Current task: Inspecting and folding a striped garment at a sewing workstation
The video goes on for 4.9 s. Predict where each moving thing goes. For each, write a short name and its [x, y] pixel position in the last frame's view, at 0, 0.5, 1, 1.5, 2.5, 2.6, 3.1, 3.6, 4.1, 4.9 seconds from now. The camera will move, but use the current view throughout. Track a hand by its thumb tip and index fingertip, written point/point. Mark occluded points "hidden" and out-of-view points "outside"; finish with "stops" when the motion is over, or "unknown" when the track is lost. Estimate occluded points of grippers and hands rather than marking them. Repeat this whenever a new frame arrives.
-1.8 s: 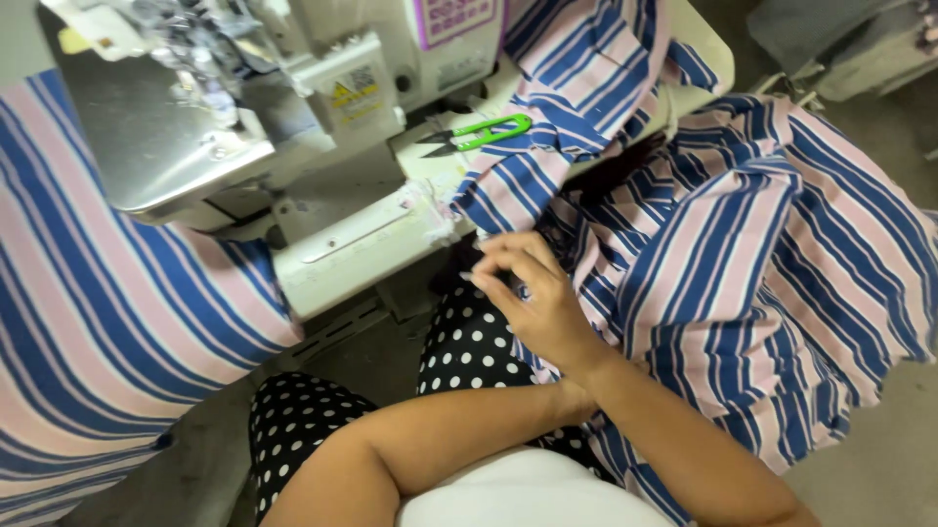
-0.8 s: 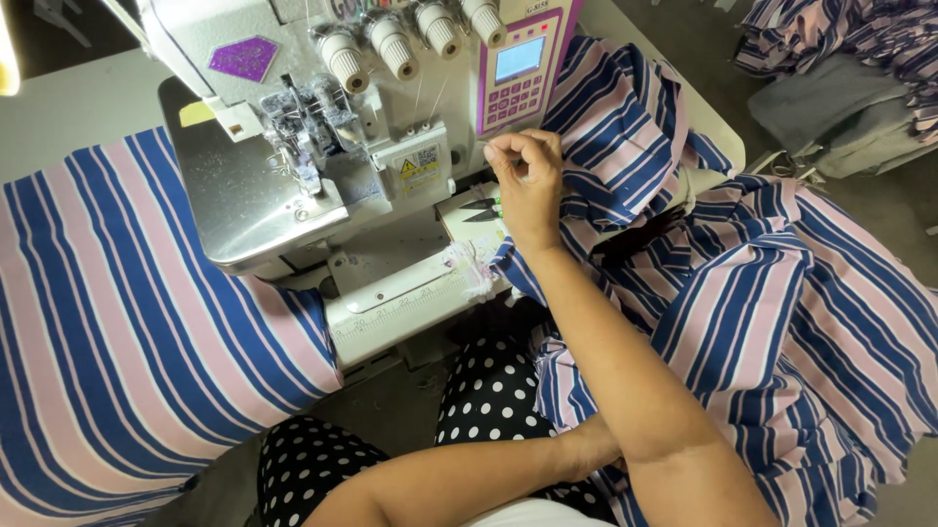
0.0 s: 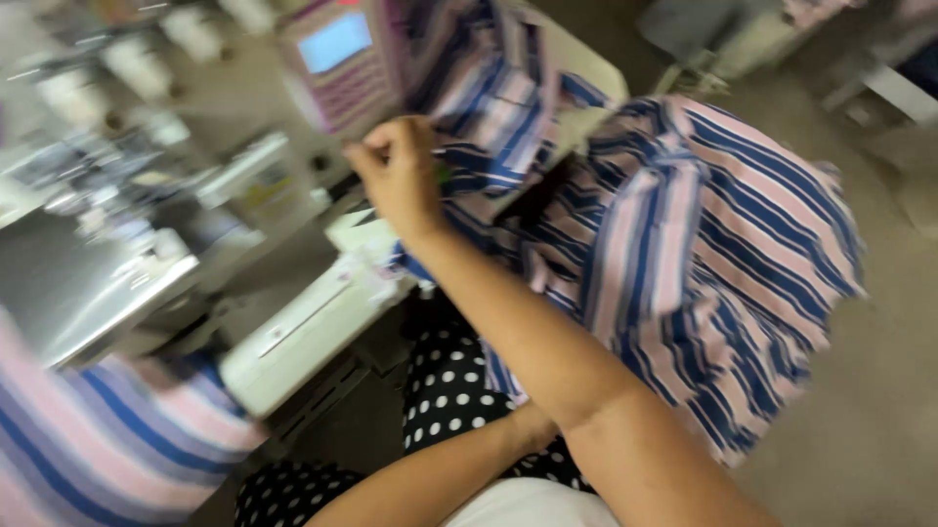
pink and blue striped garment: [660, 256] [663, 313] [650, 311] [669, 298] [706, 316] [676, 311] [667, 302] [686, 304] [691, 301] [705, 287]
left hand: [572, 401]/[581, 390] [637, 414]/[629, 415] [651, 403]/[628, 382] [645, 383]/[602, 380] [659, 398]/[652, 392] [658, 403]/[650, 398] [664, 398]/[624, 376] [668, 398]/[648, 386] [664, 398]/[657, 393] [667, 366]/[653, 378]
right hand: [350, 150]/[376, 144] [787, 254]/[776, 254] [858, 306]/[851, 307] [900, 298]/[910, 295] [844, 332]/[823, 329] [840, 320]/[843, 309] [865, 302]/[872, 305] [906, 300]/[916, 305] [857, 297]/[839, 318] [735, 376]/[737, 362]

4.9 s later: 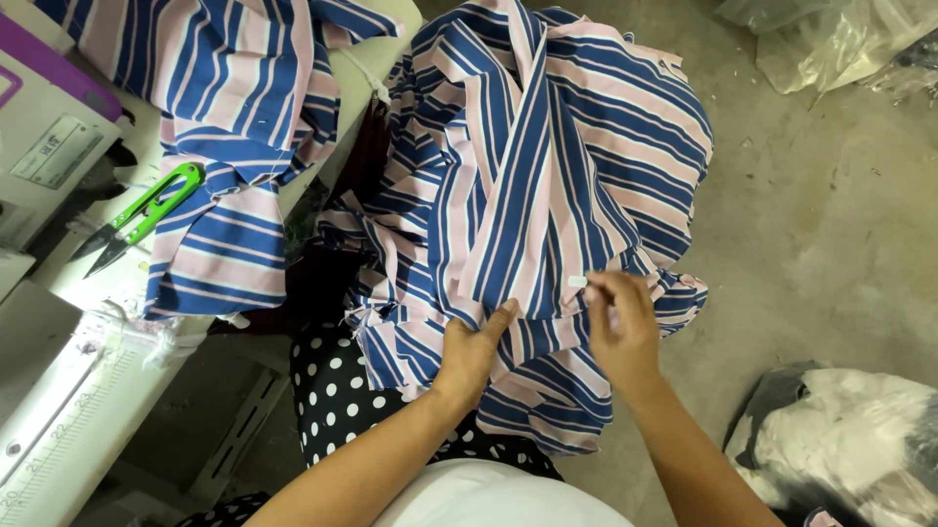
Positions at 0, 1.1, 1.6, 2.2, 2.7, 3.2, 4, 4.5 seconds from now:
pink and blue striped garment: [542, 205] [538, 206] [532, 213] [532, 211] [532, 207] [517, 202] [595, 153] [593, 153]
left hand: [522, 301]/[516, 315] [525, 300]/[520, 311] [494, 305]/[478, 351] [488, 313]/[497, 340] [500, 322]/[505, 333] [487, 304]/[505, 319] [488, 362]/[500, 326] [491, 364]/[501, 323]
right hand: [590, 290]/[587, 276] [582, 284]/[583, 277] [508, 388]/[509, 396] [513, 335]/[519, 338] [500, 331]/[521, 312] [491, 365]/[517, 307] [753, 110]/[748, 103] [731, 128]/[743, 125]

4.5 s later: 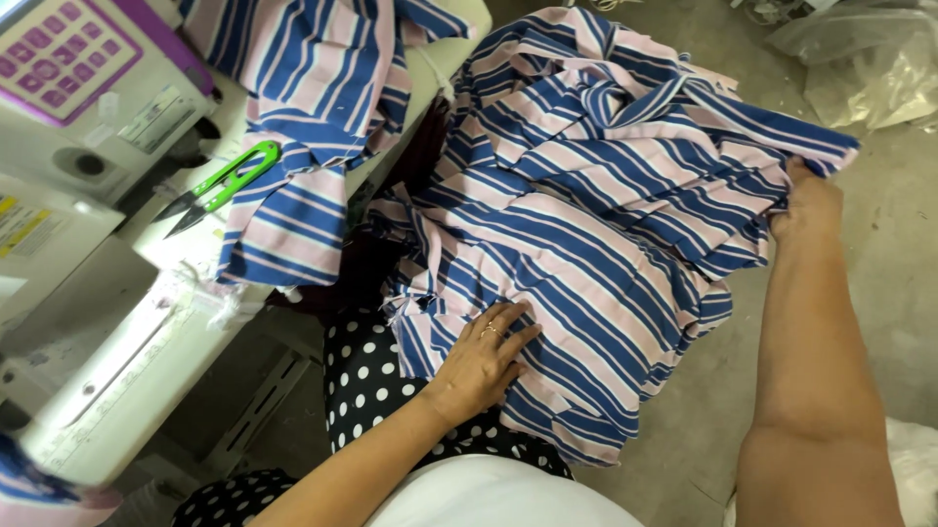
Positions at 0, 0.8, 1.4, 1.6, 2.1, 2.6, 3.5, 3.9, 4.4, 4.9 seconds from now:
pink and blue striped garment: [638, 168] [598, 216] [579, 217] [576, 217] [580, 213] [577, 215] [581, 214] [585, 220] stops
left hand: [522, 364]/[538, 324] [566, 282]/[590, 298] [553, 285]/[555, 286] [548, 282]/[553, 282] [556, 285]/[554, 282] [564, 290]/[550, 285] [573, 304]/[566, 295] [551, 303]/[552, 292] [532, 303]/[535, 303] [578, 322]/[585, 293]
right hand: [783, 155]/[797, 153] [602, 313]/[616, 301] [595, 315]/[594, 300] [579, 341]/[592, 309] [561, 338]/[570, 297] [563, 339]/[576, 299] [625, 322]/[598, 305] [630, 322]/[609, 307] [793, 270]/[790, 269] [590, 344]/[594, 299]

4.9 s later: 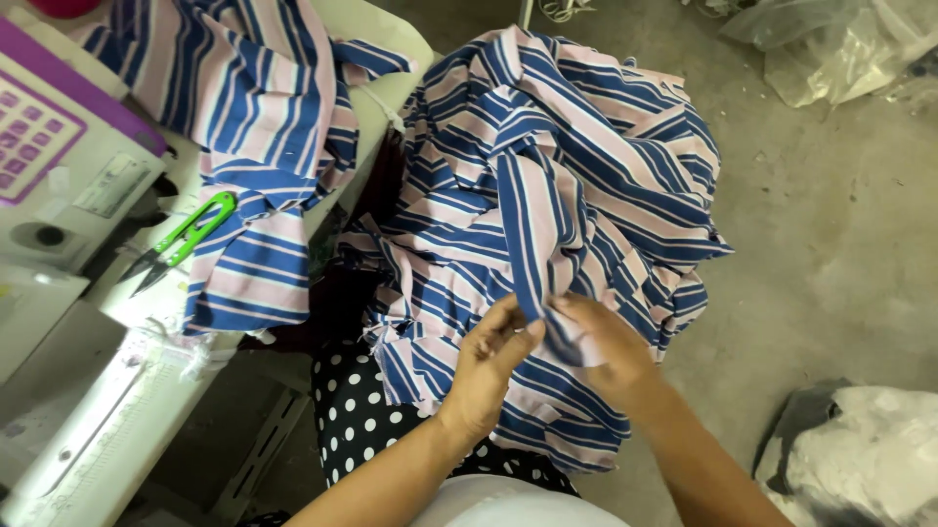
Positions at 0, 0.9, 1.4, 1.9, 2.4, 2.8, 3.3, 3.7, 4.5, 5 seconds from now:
pink and blue striped garment: [542, 234] [527, 276] [522, 279] [560, 189] [511, 295] [506, 284] [511, 250] [516, 237] [525, 250] [532, 249]
left hand: [540, 330]/[546, 301] [403, 334]/[422, 334] [395, 327]/[405, 308] [411, 136]/[403, 83] [372, 342]/[390, 345] [386, 339]/[386, 318] [369, 352]/[366, 326] [478, 249]/[456, 196] [370, 257]/[372, 247] [444, 292]/[448, 249]
right hand: [559, 350]/[557, 305] [788, 362]/[752, 347] [729, 327]/[709, 297] [921, 199]/[897, 182] [689, 371]/[656, 361] [589, 259]/[580, 261] [570, 141]/[572, 129] [577, 290]/[558, 258] [768, 270]/[758, 285] [610, 214]/[613, 189]

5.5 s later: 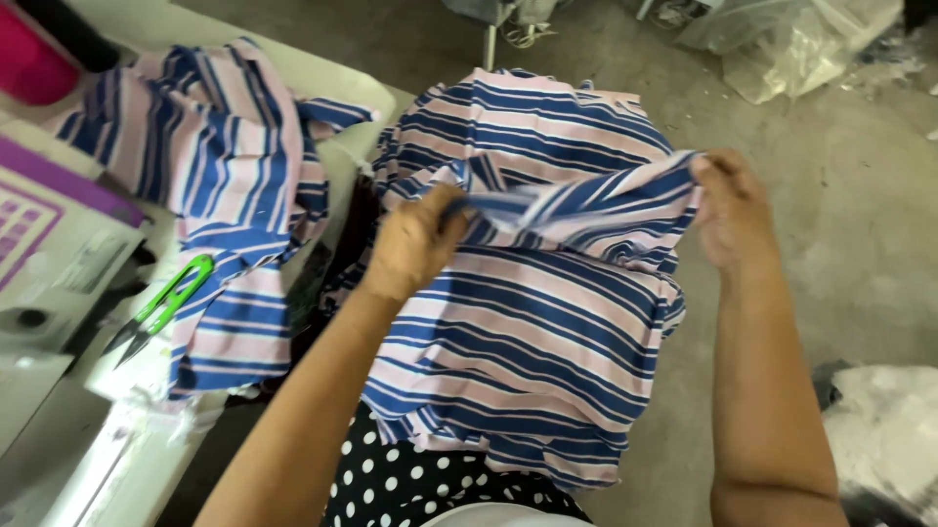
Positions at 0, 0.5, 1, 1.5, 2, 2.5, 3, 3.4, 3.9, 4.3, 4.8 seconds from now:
pink and blue striped garment: [557, 227] [583, 224] [567, 219] [532, 311] [506, 316] [527, 313] [523, 322] [520, 319] [525, 321] [536, 328] [541, 200]
left hand: [465, 219]/[466, 202] [453, 179]/[465, 158] [424, 140]/[449, 115] [383, 318]/[395, 315] [372, 358]/[369, 346] [401, 400]/[410, 389] [362, 302]/[343, 289] [329, 307]/[331, 305] [292, 352]/[297, 330] [294, 332]/[293, 352] [340, 52]/[332, 31]
right hand: [688, 162]/[692, 160] [797, 214]/[806, 205] [829, 213]/[838, 214] [816, 332]/[777, 282] [670, 332]/[671, 329] [678, 323]/[674, 325] [685, 332]/[686, 321] [718, 315]/[709, 313] [769, 313]/[768, 270] [824, 274]/[824, 284] [785, 236]/[795, 197]

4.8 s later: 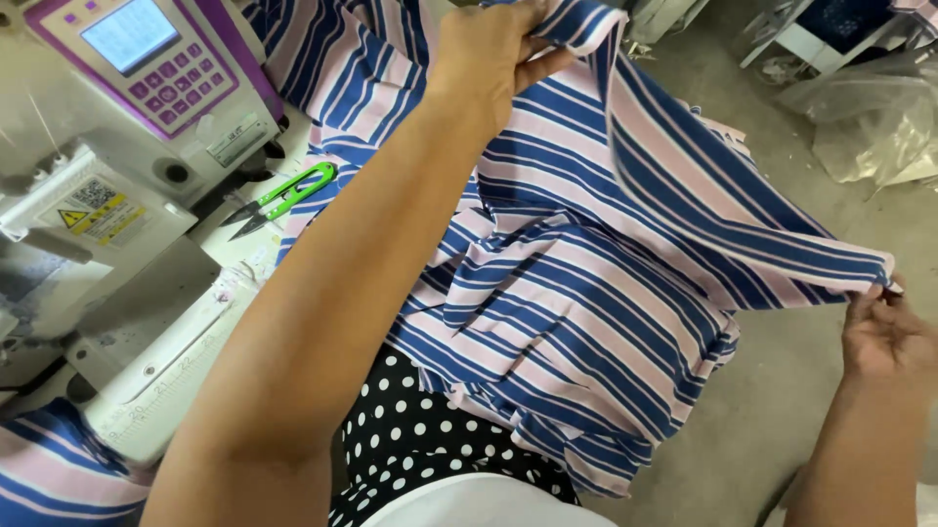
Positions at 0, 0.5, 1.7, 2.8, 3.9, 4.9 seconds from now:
pink and blue striped garment: [645, 205] [650, 186] [630, 217] [624, 206] [571, 212] [564, 242]
left hand: [537, 6]/outside outside [567, 279]/[575, 234] [556, 301]/[564, 258] [562, 383]/[565, 375] [581, 456]/[570, 442]
right hand: [870, 308]/[892, 273] [875, 270]/[871, 265] [820, 239]/[825, 237] [597, 41]/[592, 42] [654, 100]/[654, 92] unknown

